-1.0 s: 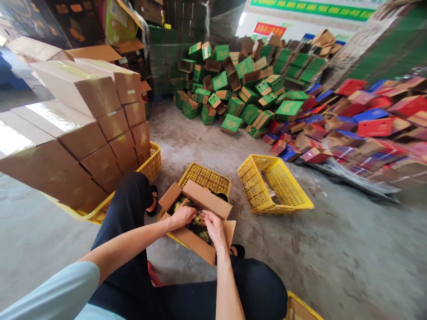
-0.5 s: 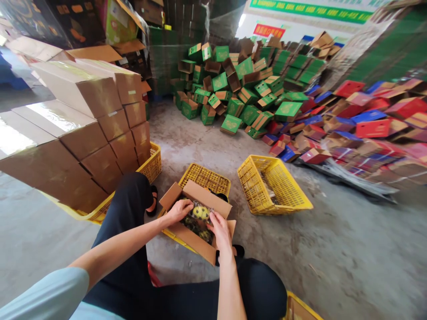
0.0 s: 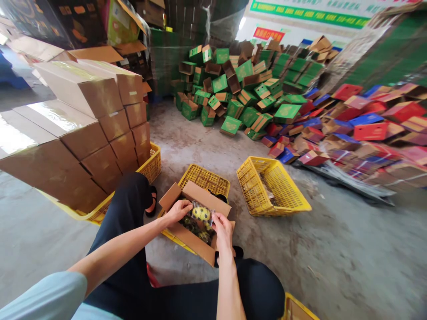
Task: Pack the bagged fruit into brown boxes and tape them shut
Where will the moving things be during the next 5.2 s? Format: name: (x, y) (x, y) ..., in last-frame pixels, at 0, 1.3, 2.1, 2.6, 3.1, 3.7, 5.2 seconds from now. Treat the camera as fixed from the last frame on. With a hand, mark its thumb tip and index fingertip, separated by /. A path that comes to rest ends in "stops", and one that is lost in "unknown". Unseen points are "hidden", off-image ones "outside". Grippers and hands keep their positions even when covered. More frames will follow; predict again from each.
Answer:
clear bag of yellow-green fruit: (202, 215) (199, 211) (207, 225) (209, 226) (207, 220) stops
left hand: (194, 206)/(191, 211) (203, 210)/(200, 198) (194, 230)/(198, 228) (203, 233)/(204, 234) (202, 210)/(199, 214) (206, 208)/(201, 212) (208, 221)/(206, 214)
right hand: (212, 213)/(210, 216) (208, 213)/(207, 207) (214, 216)/(213, 213) (222, 215)/(219, 212) (215, 216)/(216, 212) (215, 214)/(212, 214) (214, 214)/(212, 211)

